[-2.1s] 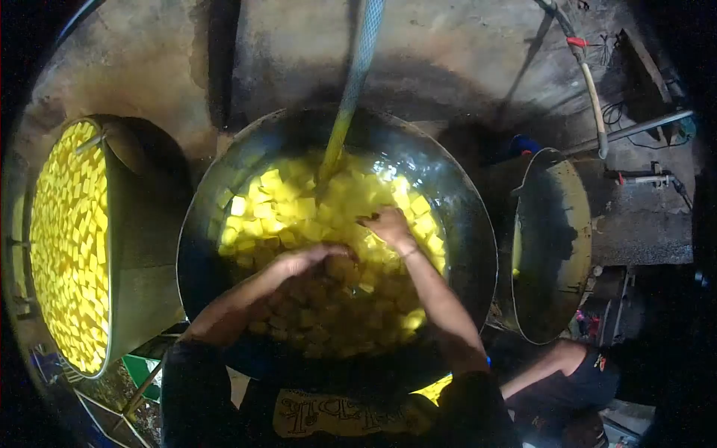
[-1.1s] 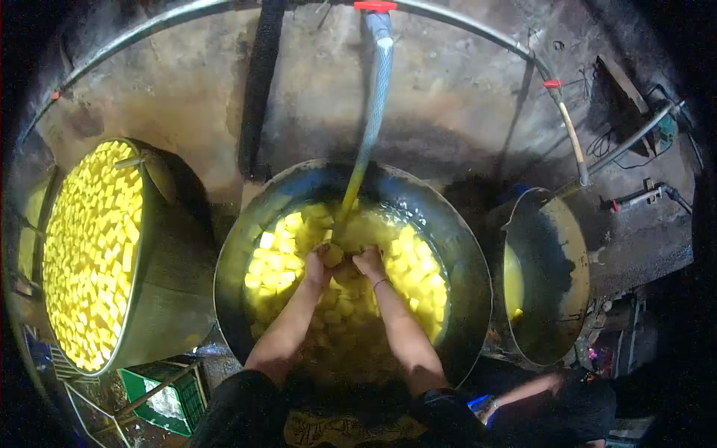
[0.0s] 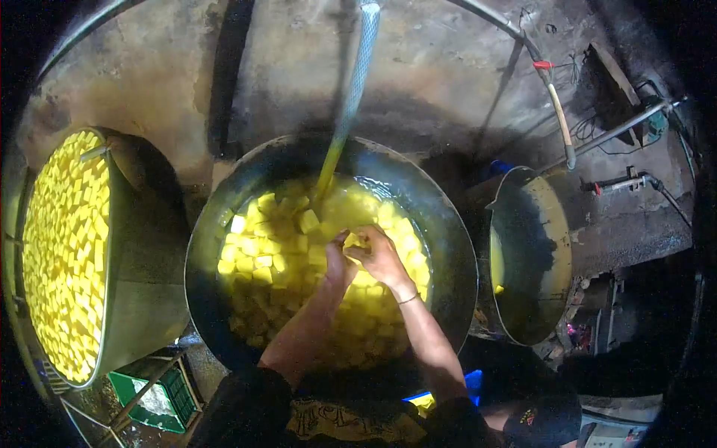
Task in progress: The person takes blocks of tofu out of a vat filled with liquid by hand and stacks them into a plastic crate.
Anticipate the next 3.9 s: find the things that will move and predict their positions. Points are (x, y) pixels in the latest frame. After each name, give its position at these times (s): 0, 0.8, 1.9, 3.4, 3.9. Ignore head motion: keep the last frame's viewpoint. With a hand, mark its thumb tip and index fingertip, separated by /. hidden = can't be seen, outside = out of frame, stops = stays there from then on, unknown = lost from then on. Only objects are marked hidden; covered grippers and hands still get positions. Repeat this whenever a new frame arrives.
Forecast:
handful of yellow tofu blocks: (353, 243) (347, 264) (486, 412) hidden hidden
left hand: (344, 231)/(355, 223) (338, 247)/(356, 249) (498, 375)/(491, 381) (358, 327)/(359, 321) (337, 277)/(336, 256)
right hand: (351, 251)/(357, 233) (325, 235)/(330, 214) (477, 423)/(488, 397) (381, 310)/(385, 297) (339, 241)/(333, 234)

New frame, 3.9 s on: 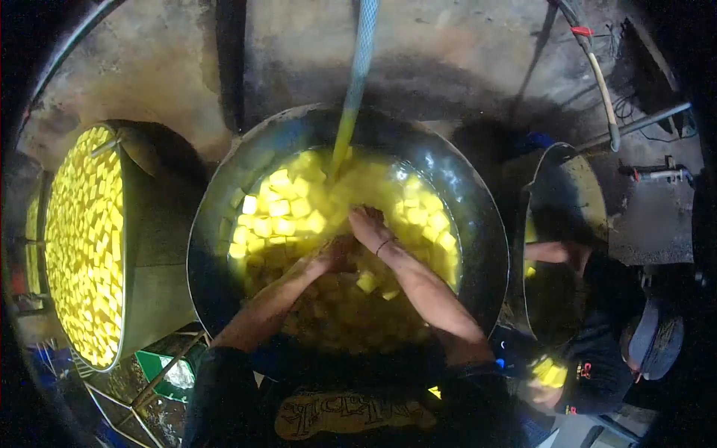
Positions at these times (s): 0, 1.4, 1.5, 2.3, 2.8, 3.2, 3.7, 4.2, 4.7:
handful of yellow tofu blocks: hidden (296, 214) (293, 214) (486, 427) (406, 408) hidden hidden hidden hidden
left hand: (355, 259)/(355, 235) (276, 203)/(286, 188) (273, 206)/(284, 187) (502, 382)/(500, 402) (469, 412)/(466, 407) (421, 367)/(430, 354) (348, 316)/(355, 307) (359, 238)/(359, 224) (344, 215)/(348, 206)
right hand: (358, 219)/(351, 211) (344, 205)/(345, 197) (350, 209)/(341, 203) (475, 446)/(494, 414) (404, 410)/(404, 405) (448, 401)/(457, 397) (392, 290)/(386, 273) (374, 204)/(371, 195) (381, 208)/(383, 197)

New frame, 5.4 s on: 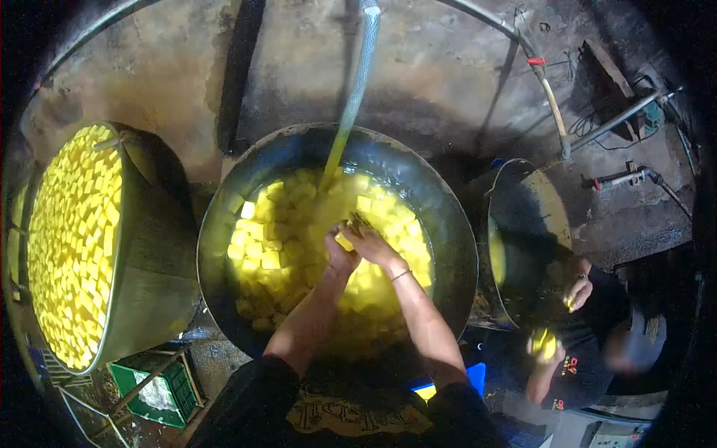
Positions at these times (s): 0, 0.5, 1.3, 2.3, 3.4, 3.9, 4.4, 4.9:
handful of yellow tofu blocks: (347, 236) (326, 225) (431, 293) hidden hidden hidden hidden hidden
handful of yellow tofu blocks: hidden hidden hidden hidden hidden hidden (351, 229) (338, 235)
left hand: (338, 226)/(346, 221) (314, 214)/(322, 205) (427, 268)/(438, 270) (490, 319)/(491, 311) (374, 280)/(385, 268) (389, 248)/(388, 238) (336, 217)/(345, 215) (329, 220)/(339, 213)
right hand: (346, 233)/(354, 216) (368, 235)/(369, 237) (430, 314)/(461, 279) (381, 385)/(387, 380) (401, 285)/(399, 277) (352, 204)/(355, 194) (365, 235)/(364, 224) (337, 230)/(340, 216)

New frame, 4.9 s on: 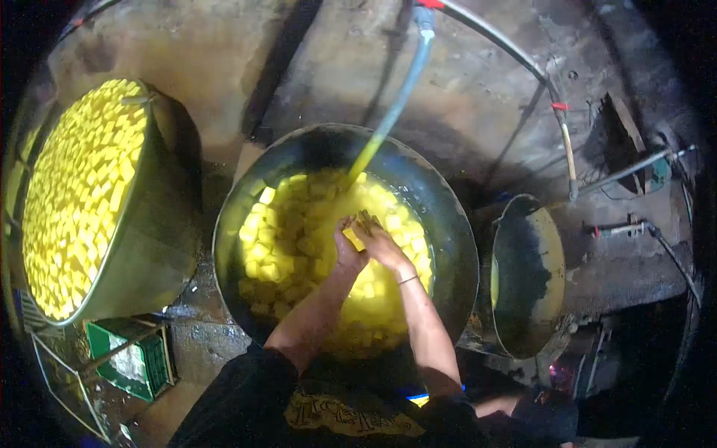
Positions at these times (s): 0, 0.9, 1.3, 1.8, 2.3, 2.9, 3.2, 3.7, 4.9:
handful of yellow tofu blocks: (354, 235) (373, 248) (476, 387) (386, 434) hidden hidden hidden hidden hidden
left hand: (347, 220)/(358, 215) (363, 224)/(372, 219) (485, 348)/(486, 355) (370, 421)/(382, 414) (416, 435)/(424, 428) (348, 314)/(352, 309) (340, 312)/(343, 308) (362, 286)/(363, 268) (357, 229)/(367, 229)
right hand: (356, 229)/(360, 217) (381, 276)/(393, 257) (470, 397)/(482, 371) (386, 439)/(381, 441) (360, 430)/(363, 429) (372, 323)/(372, 318) (378, 317)/(375, 308) (366, 234)/(367, 233) (371, 234)/(372, 232)

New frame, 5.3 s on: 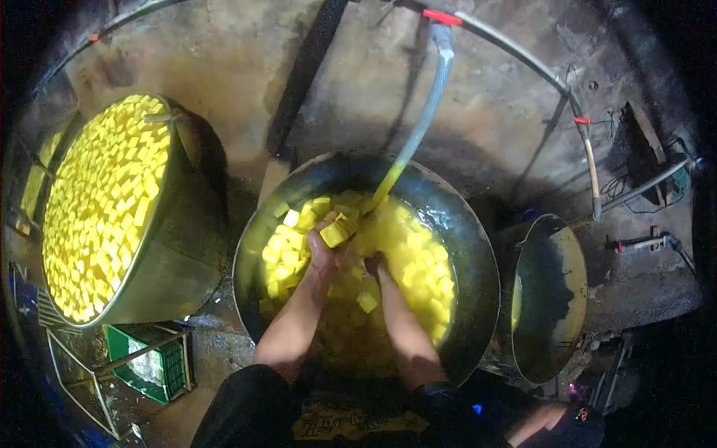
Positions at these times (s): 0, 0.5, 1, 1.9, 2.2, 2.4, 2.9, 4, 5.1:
handful of yellow tofu blocks: (338, 228) (421, 295) outside hidden hidden hidden hidden hidden hidden
handful of yellow tofu blocks: hidden hidden hidden hidden hidden hidden hidden (389, 266) (465, 337)
left hand: (323, 217)/(336, 210) (411, 271)/(421, 270) (495, 426)/(483, 419) (425, 333)/(426, 318) (361, 333)/(368, 325) (357, 330)/(365, 322) (337, 251)/(349, 255) (381, 249)/(394, 246) (471, 304)/(486, 314)
right hand: (364, 259)/(370, 254) (422, 313)/(436, 292) outside/(473, 444) (428, 432)/(432, 433) (404, 337)/(402, 324) (393, 331)/(389, 320) (410, 248)/(420, 254) (389, 253)/(404, 242) (457, 355)/(494, 321)

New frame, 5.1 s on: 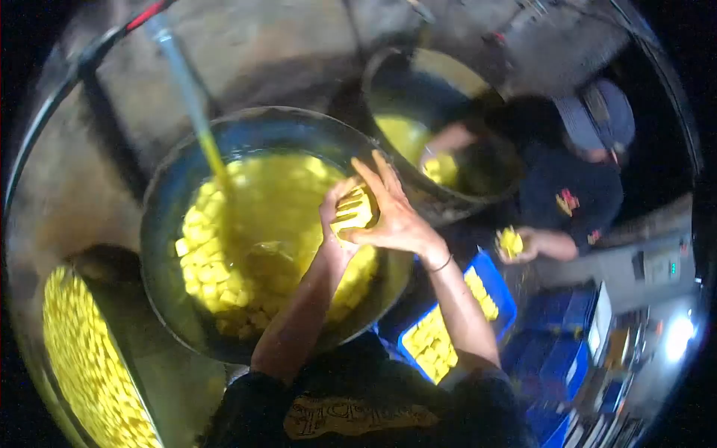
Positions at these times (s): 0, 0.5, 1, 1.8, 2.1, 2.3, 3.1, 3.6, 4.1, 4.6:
handful of yellow tofu blocks: (353, 213) (465, 327) hidden hidden hidden hidden hidden hidden hidden hidden
handful of yellow tofu blocks: hidden hidden hidden hidden hidden hidden (250, 213) (229, 220) (258, 212) (491, 286)
left hand: (335, 180)/(363, 176) (438, 329)/(433, 324) (402, 340)/(409, 338) (296, 280)/(291, 274) (269, 251)/(271, 245) (238, 239)/(240, 227) (241, 209)/(251, 201) (213, 219)/(220, 207) (243, 203)/(251, 194) (467, 239)/(478, 250)
right hand: (353, 237)/(359, 175) (477, 321)/(469, 317) (405, 320)/(417, 319) (287, 252)/(286, 239) (287, 227)/(288, 229) (258, 198)/(268, 190) (249, 214)/(252, 204) (271, 245)/(267, 231) (268, 241)/(263, 219) (484, 302)/(480, 272)

